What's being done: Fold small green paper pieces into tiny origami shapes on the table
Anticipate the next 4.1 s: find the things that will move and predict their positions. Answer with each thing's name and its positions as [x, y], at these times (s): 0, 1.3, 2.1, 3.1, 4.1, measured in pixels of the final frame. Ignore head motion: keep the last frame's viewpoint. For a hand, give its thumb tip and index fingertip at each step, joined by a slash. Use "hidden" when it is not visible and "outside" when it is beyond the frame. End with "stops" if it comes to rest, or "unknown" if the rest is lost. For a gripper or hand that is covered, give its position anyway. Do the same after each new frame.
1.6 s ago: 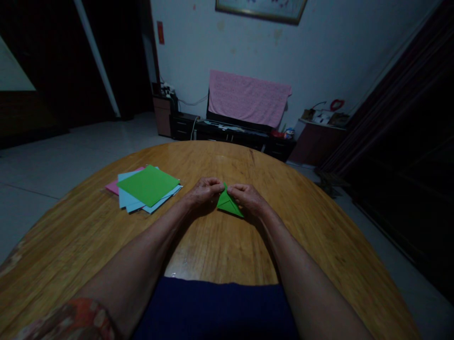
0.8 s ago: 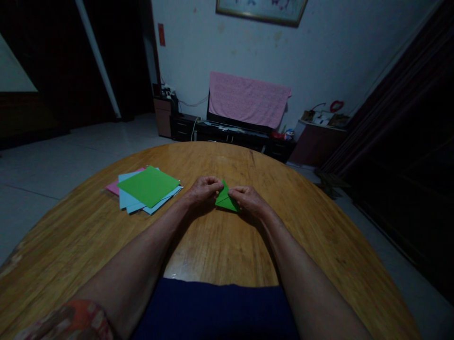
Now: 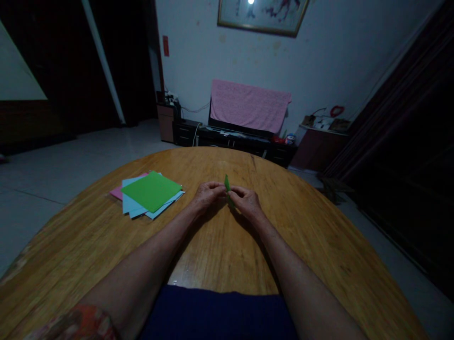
right hand: [228, 192]/[224, 190] [226, 194]/[226, 192] [230, 196]/[228, 183] stops

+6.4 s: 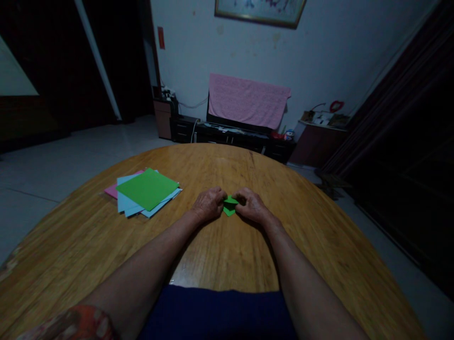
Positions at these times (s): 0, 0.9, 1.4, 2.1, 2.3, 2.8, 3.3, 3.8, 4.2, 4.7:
folded green origami paper: [230, 205] [229, 207] [227, 207] [227, 206] [226, 201] [228, 191] [227, 194] [228, 186] [228, 191] [228, 191]
left hand: [220, 202]/[224, 200] [220, 204]/[224, 207] [226, 198]/[225, 200] [228, 194]/[224, 196] [226, 190]/[223, 191] [226, 188]/[224, 185] [225, 188]/[224, 187] [225, 190]/[221, 193] [226, 192]/[224, 194] [228, 190]/[227, 189]
right hand: [238, 205]/[233, 201] [231, 205]/[236, 206] [229, 201]/[230, 199] [228, 195]/[228, 197] [230, 192]/[229, 194] [231, 192]/[228, 192] [233, 187]/[230, 188] [233, 190]/[233, 190] [232, 187]/[230, 185] [232, 188]/[230, 187]

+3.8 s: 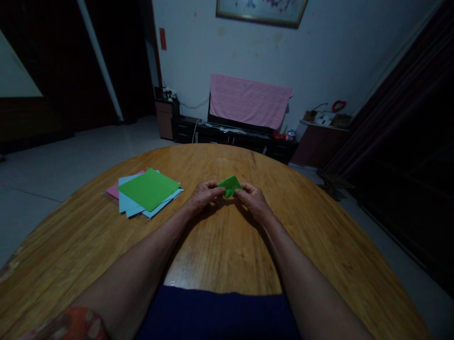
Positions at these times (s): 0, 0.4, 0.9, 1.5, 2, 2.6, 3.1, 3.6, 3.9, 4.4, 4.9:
folded green origami paper: [230, 186] [229, 191] [230, 191] [231, 197] [228, 199] [228, 201] stops
left hand: [227, 190]/[223, 193] [227, 193]/[225, 194] [230, 190]/[228, 190] [230, 188]/[227, 192] [222, 197]/[219, 201] [225, 202]/[226, 205] [227, 205]/[225, 205] stops
right hand: [235, 190]/[235, 190] [233, 188]/[232, 186] [233, 188]/[232, 187] [234, 188]/[233, 188] [233, 197]/[230, 196] [233, 197]/[230, 194] [233, 199]/[230, 197] [233, 201]/[231, 199] [233, 204]/[231, 201] [235, 204]/[230, 200] [238, 203]/[230, 200]

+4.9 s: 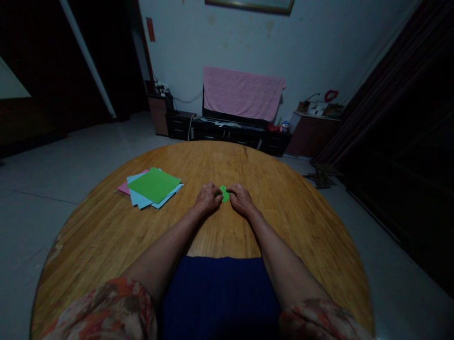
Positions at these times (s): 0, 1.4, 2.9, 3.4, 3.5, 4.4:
left hand: [221, 196]/[221, 194] [220, 186]/[222, 190] [222, 185]/[223, 186] [222, 186]/[224, 186] [222, 187]/[225, 187] [222, 187]/[228, 184]
right hand: [232, 194]/[225, 192] [228, 191]/[224, 185] [227, 186]/[224, 185] stops

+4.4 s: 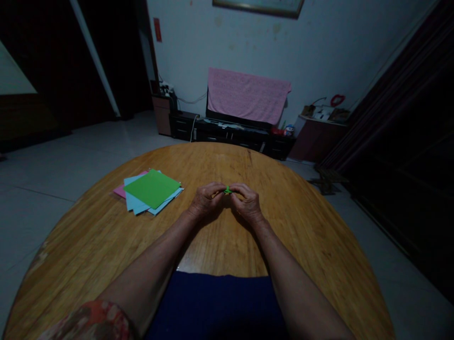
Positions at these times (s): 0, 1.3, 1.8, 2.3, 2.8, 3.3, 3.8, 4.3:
folded green origami paper: [228, 192] [225, 200] [224, 201] [225, 203] stops
left hand: [224, 193]/[231, 190] [225, 191]/[225, 194] [223, 192]/[221, 196] stops
right hand: [233, 193]/[228, 191] [228, 195]/[226, 193] [228, 195]/[226, 194] [228, 193]/[225, 196] [227, 194]/[225, 197] [227, 194]/[225, 198] stops

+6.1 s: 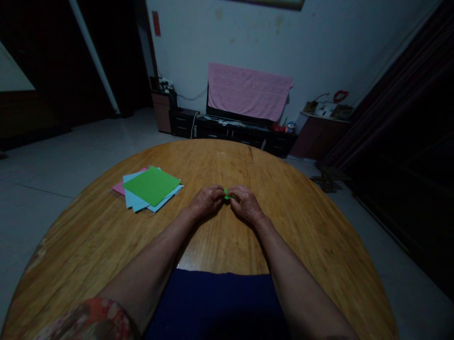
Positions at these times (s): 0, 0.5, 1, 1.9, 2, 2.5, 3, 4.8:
left hand: [223, 198]/[228, 199] [218, 195]/[228, 194] [217, 193]/[227, 190] [221, 193]/[221, 173] [219, 194]/[221, 174] [226, 194]/[222, 176] [222, 197]/[224, 181] [208, 200]/[221, 185]
right hand: [232, 198]/[226, 197] [230, 198]/[226, 188] [227, 199]/[225, 187] [233, 194]/[228, 181] [232, 195]/[226, 181] [231, 194]/[230, 182] [232, 194]/[226, 186] [226, 206]/[223, 199]

